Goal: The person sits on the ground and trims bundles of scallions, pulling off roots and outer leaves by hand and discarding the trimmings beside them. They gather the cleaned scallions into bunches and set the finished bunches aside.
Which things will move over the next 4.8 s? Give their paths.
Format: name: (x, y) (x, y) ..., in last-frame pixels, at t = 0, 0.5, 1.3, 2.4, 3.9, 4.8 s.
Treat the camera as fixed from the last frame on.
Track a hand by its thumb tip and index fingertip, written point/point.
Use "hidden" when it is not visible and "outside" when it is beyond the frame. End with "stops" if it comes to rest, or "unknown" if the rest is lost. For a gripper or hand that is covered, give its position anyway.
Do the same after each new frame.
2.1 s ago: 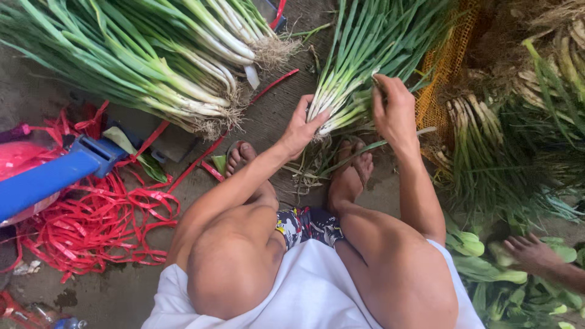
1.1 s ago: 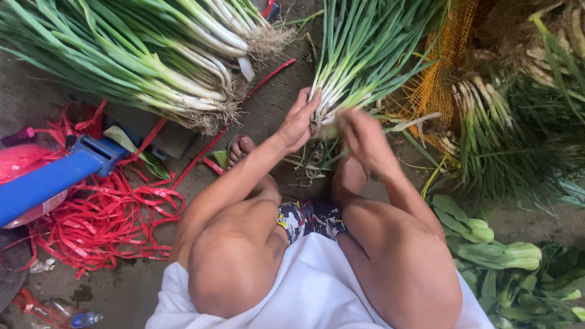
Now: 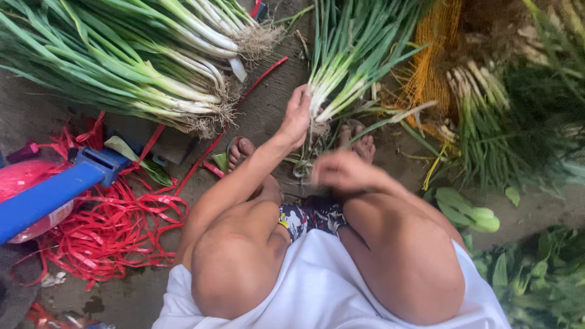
thick bunch of scallions: (347, 55) (345, 51) (350, 57) (314, 50) (333, 76) (272, 6)
left hand: (309, 86)/(316, 81) (329, 98)/(315, 82) (330, 97)/(321, 85) (302, 83)/(325, 97) (326, 123)/(348, 149) outside
right hand: (353, 243)/(357, 235) (367, 100)/(373, 84) (308, 156)/(308, 153) (331, 81)/(334, 60) (316, 134)/(314, 116) (308, 98)/(309, 16)

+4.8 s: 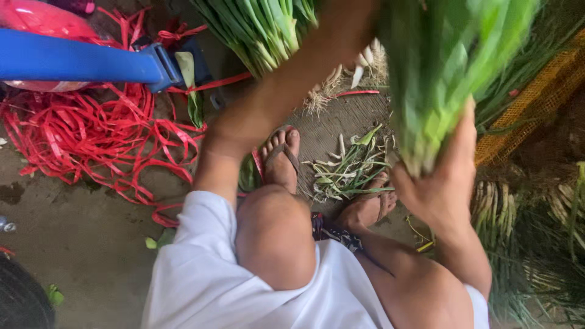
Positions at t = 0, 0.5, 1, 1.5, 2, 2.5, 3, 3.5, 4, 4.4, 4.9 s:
thick bunch of scallions: (439, 82) (315, 40) (259, 40) hidden hidden hidden hidden hidden hidden hidden hidden
slim bunch of scallions: (516, 73) (516, 73) (516, 73) (516, 73) (482, 133) (475, 133) (469, 142) (458, 132) (463, 132) (485, 144) (474, 144)
right hand: (402, 158)/(468, 112) (309, 72)/(345, 28) (306, 89)/(325, 46) (413, 171)/(422, 168) (400, 161)/(397, 156) (388, 155)/(388, 149) (405, 136)/(418, 129) (383, 173)/(394, 171) (409, 171)/(414, 160) (405, 155)/(415, 144) (404, 137)/(405, 137)

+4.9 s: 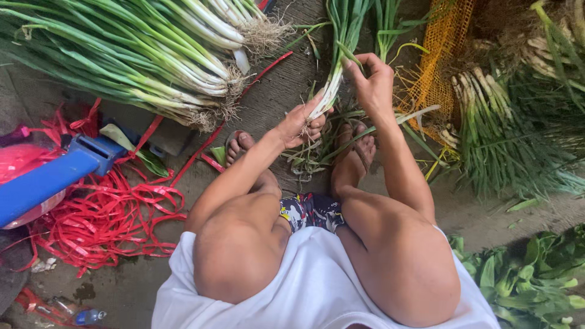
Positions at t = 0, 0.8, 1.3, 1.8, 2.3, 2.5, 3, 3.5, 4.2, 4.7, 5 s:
slim bunch of scallions: (341, 50) (336, 50) (338, 48) (347, 47) (358, 45) (360, 45) (361, 44) (352, 48) (339, 48) (331, 46) (335, 46)
small bunch of thin scallions: (387, 37) (387, 37) (387, 37) (387, 37) (387, 37) (387, 37) (387, 37) (387, 37) (387, 37) (406, 56) (346, 58)
left hand: (317, 95)/(332, 111) (310, 89)/(319, 111) (313, 90)/(318, 115) (330, 112)/(321, 82) (317, 125)/(330, 95) (311, 117)/(331, 92) (309, 116)/(330, 90) (319, 115)/(316, 83) (326, 119)/(321, 114) (335, 110)/(344, 108) (349, 115)/(353, 104)
right hand: (345, 62)/(348, 61) (345, 78)/(340, 57) (340, 91)/(335, 87) (359, 73)/(356, 69) (352, 72)/(358, 69) (351, 68)/(354, 72) (348, 71)/(352, 72) (312, 118)/(314, 106) (356, 79)/(388, 65) (381, 90)/(382, 72) (351, 100)/(341, 90)

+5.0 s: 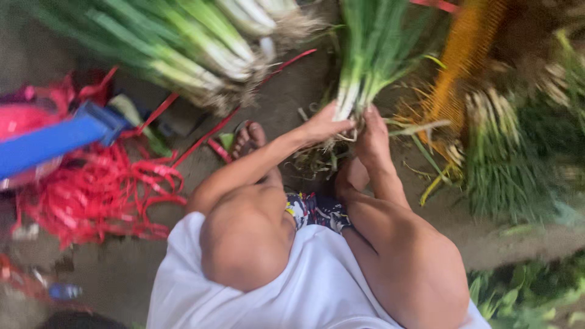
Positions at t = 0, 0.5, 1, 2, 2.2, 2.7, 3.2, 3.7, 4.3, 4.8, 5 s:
slim bunch of scallions: (356, 55) (343, 45) (356, 32) outside outside hidden hidden hidden hidden hidden hidden
small bunch of thin scallions: (386, 64) (448, 57) (387, 46) hidden hidden hidden hidden hidden hidden hidden hidden
large bundle of untrimmed scallions: (498, 151) (498, 151) (498, 151) (498, 151) (498, 151) (498, 151) (498, 151) (498, 151) (529, 189) (530, 197) (536, 203)
left hand: (361, 124)/(366, 113) (346, 109)/(344, 93) (367, 121)/(363, 97) outside outside (117, 16)/outside (189, 53)/(162, 3) (534, 93)/(525, 46) (459, 140)/(452, 129) (498, 153)/(478, 117) (509, 162)/(458, 143)
right hand: (364, 109)/(356, 99) (416, 102)/(415, 99) (379, 95)/(372, 91) (221, 45)/(223, 15) (239, 79)/(228, 15) (260, 99)/(261, 66) (464, 147)/(452, 129) (484, 140)/(450, 126) (480, 155)/(470, 139) (456, 180)/(451, 167) (468, 170)/(455, 156)

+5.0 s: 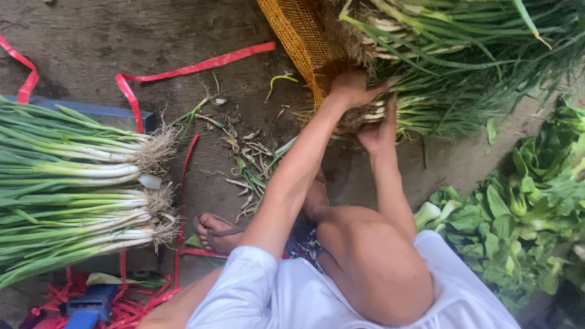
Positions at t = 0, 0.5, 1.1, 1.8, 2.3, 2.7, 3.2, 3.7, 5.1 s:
large bundle of untrimmed scallions: (439, 105) (394, 118) (369, 67) (228, 57) (258, 60) stops
handful of blue-green scallions: hidden hidden hidden (200, 69) (235, 81) (228, 88) (224, 87) (228, 87) (220, 85)
left hand: (405, 80)/(363, 90) (357, 149)/(341, 117) (293, 157)/(268, 84) (226, 115)/(241, 116) (233, 122)/(258, 121) (219, 128)/(244, 118) (216, 120)/(246, 120) (221, 126)/(250, 124) (226, 124)/(236, 118)
right hand: (390, 103)/(374, 97) (300, 183)/(301, 164) (297, 135)/(289, 109) (305, 85)/(315, 62) (273, 107)/(272, 105) (226, 163)/(228, 161) (253, 119)/(242, 111) (251, 111)/(256, 110) (248, 135)/(244, 135)

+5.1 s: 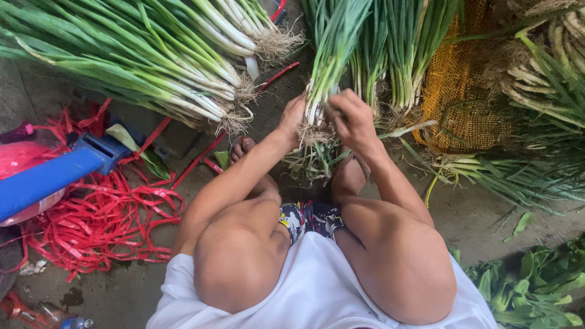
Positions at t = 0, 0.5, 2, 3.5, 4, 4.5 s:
handful of blue-green scallions: (333, 55) (336, 46) (340, 57) (348, 68) (348, 65) (356, 62)
left hand: (313, 92)/(324, 92) (297, 94)/(321, 112) (306, 99)/(321, 114) (324, 102)/(326, 95) (322, 104)/(328, 97) (321, 94)/(330, 86)
right hand: (332, 112)/(329, 110) (320, 114)/(320, 110) (392, 67)/(378, 76) (349, 104)/(349, 98) (334, 105)/(343, 90) (322, 152)/(318, 145)

